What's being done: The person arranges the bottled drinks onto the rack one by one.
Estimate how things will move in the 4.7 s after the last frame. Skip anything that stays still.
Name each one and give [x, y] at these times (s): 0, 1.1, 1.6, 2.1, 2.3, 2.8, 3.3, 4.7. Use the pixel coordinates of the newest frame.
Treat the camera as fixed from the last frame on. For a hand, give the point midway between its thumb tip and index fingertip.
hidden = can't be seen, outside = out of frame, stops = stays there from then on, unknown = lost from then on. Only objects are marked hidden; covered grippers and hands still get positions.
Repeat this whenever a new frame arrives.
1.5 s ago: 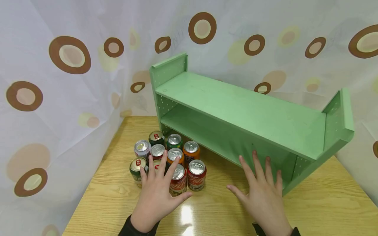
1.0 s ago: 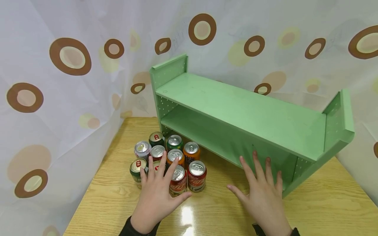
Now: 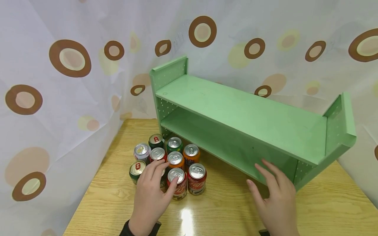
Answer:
left hand: [178, 169] [183, 164] [194, 165] [205, 170] [208, 173] [209, 173] [208, 172] [208, 178]
right hand: [254, 170] [297, 166] unknown

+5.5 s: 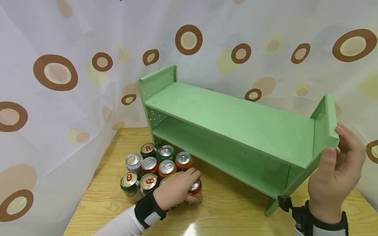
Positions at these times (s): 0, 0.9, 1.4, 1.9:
red cola can with blue stripes: [194, 191] [189, 176] [187, 167] hidden
left hand: [203, 186] [198, 173] [195, 163] unknown

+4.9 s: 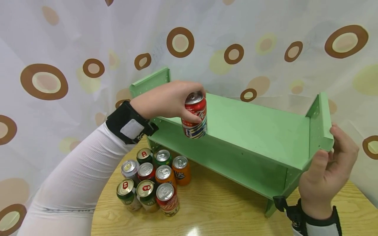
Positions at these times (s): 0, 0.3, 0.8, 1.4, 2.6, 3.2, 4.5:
red cola can with blue stripes: [194, 115] [196, 114] [198, 112] [201, 108] [204, 106] [203, 104] [206, 104]
left hand: [205, 112] [208, 109] [210, 105] [213, 101] [215, 96] [205, 95] [209, 107]
right hand: [322, 139] [322, 139] [322, 139] [317, 136] [314, 133] stops

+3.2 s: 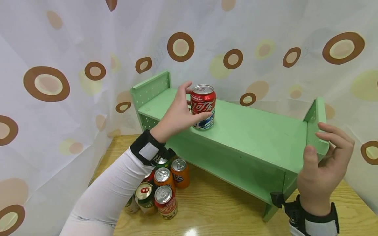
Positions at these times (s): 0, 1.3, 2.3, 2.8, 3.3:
left hand: [205, 98] [208, 110] stops

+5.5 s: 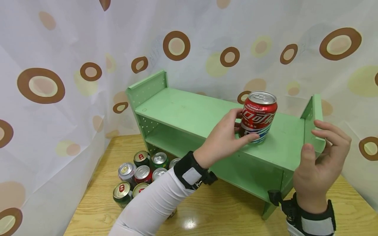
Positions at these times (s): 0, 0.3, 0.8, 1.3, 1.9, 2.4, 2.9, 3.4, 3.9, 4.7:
red cola can with blue stripes: [258, 118] [263, 119] [270, 121] [274, 122] stops
left hand: [254, 123] [259, 124] [265, 126] [268, 127] [269, 128] [257, 126] [235, 130] [208, 135] [188, 145] [176, 170]

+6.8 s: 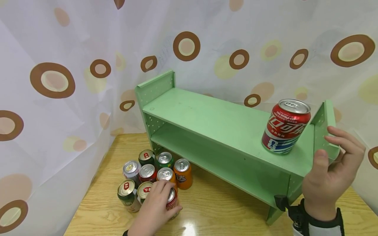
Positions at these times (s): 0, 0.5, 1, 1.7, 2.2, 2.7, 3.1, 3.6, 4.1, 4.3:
red cola can with yellow band: [171, 201] [171, 202] [172, 202] [172, 204] [173, 205] [173, 206] [173, 203] [170, 192] [165, 179] [164, 174]
left hand: [183, 193] [181, 195] [182, 198] [183, 199] [183, 200] [184, 202] [185, 195] [181, 183] [176, 168] [173, 163]

